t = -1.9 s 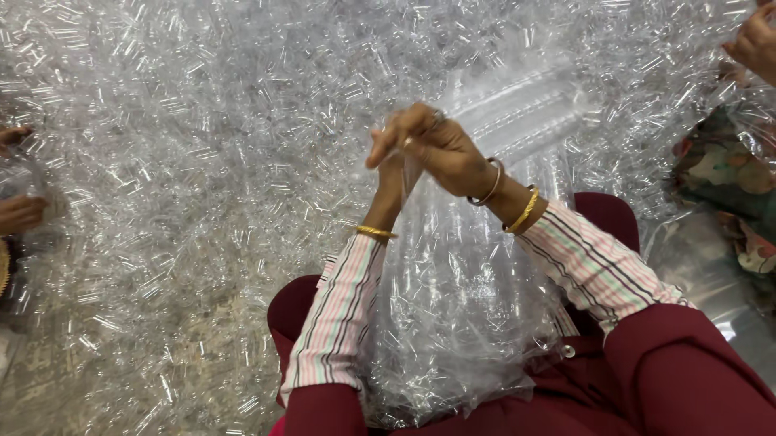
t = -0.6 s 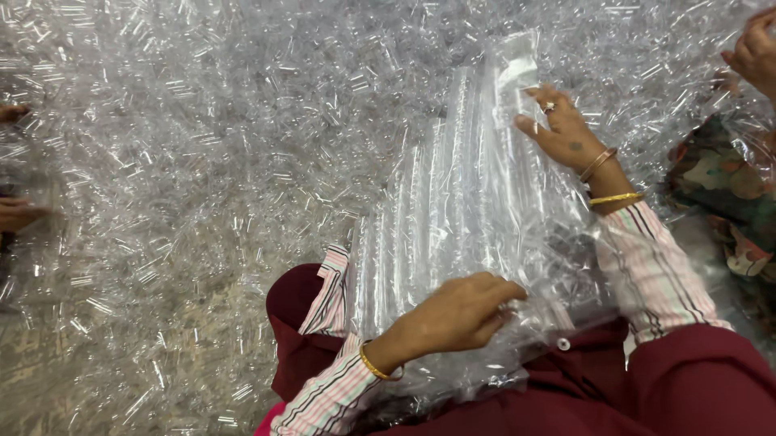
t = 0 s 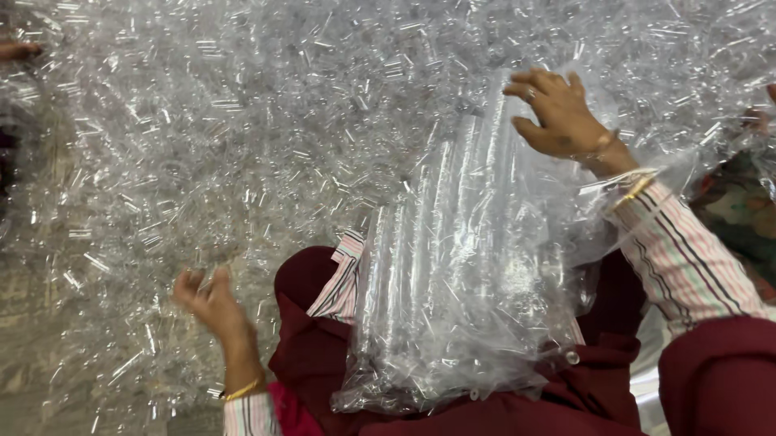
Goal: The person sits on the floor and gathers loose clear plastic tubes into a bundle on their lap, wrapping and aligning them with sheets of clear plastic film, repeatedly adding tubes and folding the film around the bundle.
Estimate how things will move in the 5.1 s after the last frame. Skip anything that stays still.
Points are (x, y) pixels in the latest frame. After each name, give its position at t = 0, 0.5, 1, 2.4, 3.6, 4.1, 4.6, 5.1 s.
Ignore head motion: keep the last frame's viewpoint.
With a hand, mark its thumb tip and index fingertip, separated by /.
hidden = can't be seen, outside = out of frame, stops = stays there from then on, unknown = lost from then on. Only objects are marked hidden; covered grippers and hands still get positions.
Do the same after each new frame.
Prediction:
clear plastic film bag with rows of tubes: (580, 163) (575, 145) stops
stacked bunch of clear plastic tubes: hidden hidden hidden (389, 168) (407, 142) (402, 151) (410, 152) (418, 133)
left hand: (223, 268)/(185, 268) (219, 307)/(215, 311) (297, 169)/(263, 148) (357, 146)/(342, 121) (363, 174)/(367, 139) (365, 145)/(362, 130) (369, 178)/(354, 150) (389, 178)/(384, 145)
right hand: (512, 124)/(507, 91) (433, 149)/(416, 122) (407, 136)/(403, 114) (389, 191)/(379, 159) (409, 129)/(393, 136) (394, 153)/(390, 135) (400, 140)/(393, 143) (424, 101)/(391, 123)

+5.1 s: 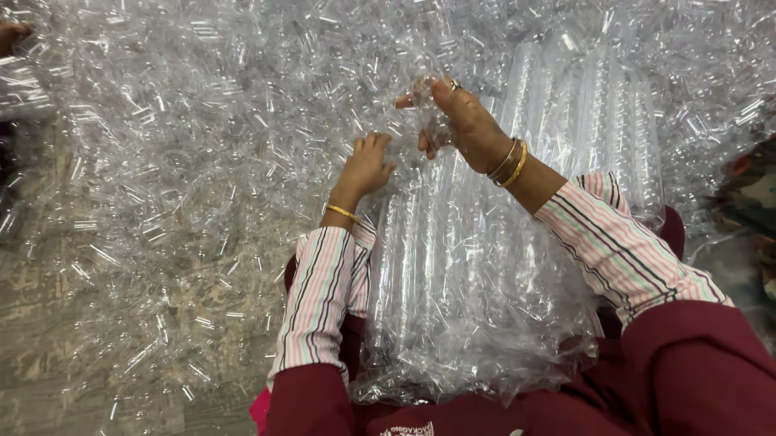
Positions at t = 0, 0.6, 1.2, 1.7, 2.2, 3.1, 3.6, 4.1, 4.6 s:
stacked bunch of clear plastic tubes: (430, 115) (427, 115) (435, 101) (436, 94) (435, 101) (428, 106) (442, 95) (444, 90) (438, 88)
left hand: (398, 161)/(392, 127) (406, 141)/(389, 102) (384, 194)/(390, 172) (387, 125)/(357, 90) (348, 174)/(339, 160) (363, 134)/(345, 96) (374, 196)/(391, 183) (329, 139)/(312, 117) (291, 124)/(289, 114)
right hand: (438, 81)/(401, 104) (435, 88)/(409, 105) (452, 70)/(420, 84) (463, 63)/(416, 86) (460, 66)/(412, 87) (448, 79)/(409, 99) (474, 61)/(422, 81) (474, 58)/(423, 76) (464, 64)/(420, 82)

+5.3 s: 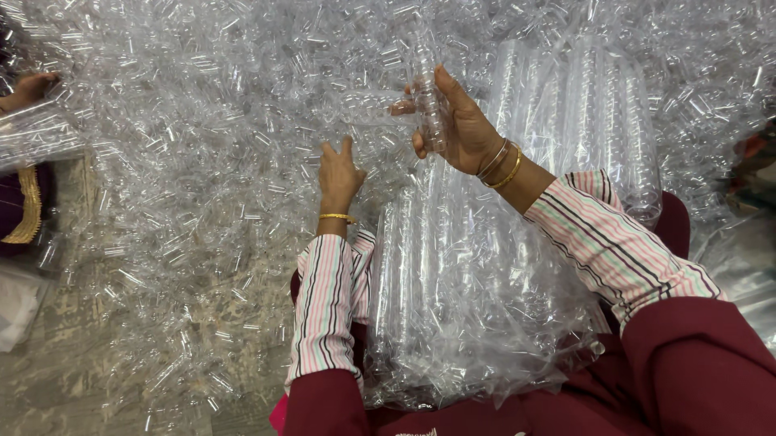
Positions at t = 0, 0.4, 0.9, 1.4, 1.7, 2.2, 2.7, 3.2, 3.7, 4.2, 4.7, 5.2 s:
clear plastic film bag with rows of tubes: (600, 124) (600, 124) (600, 124) (600, 124) (600, 124) (600, 124) (600, 124) (600, 124) (597, 151) (574, 145) (558, 155) (550, 152)
stacked bunch of clear plastic tubes: (426, 99) (426, 98) (397, 133) (398, 161) (376, 154) (361, 225) (410, 199) (451, 274) (452, 279) (463, 256) (458, 222) (491, 186)
left hand: (365, 172)/(349, 133) (357, 158)/(332, 133) (357, 157)/(324, 130) (313, 154)/(325, 109) (273, 150)/(293, 114) (267, 249)/(208, 183) (401, 256)/(391, 216) (393, 291)/(391, 252) (390, 299)/(388, 259) (396, 289)/(392, 247) (394, 263)/(383, 224) (441, 239)/(426, 207)
right hand: (449, 68)/(408, 89) (449, 67)/(405, 89) (415, 114)/(388, 143) (458, 126)/(405, 155) (473, 129)/(419, 158) (441, 248)/(432, 202) (478, 293)/(501, 284) (584, 158)/(594, 129) (537, 257)/(569, 221) (538, 113)/(548, 168) (519, 102)/(524, 113) (419, 195)/(424, 197)

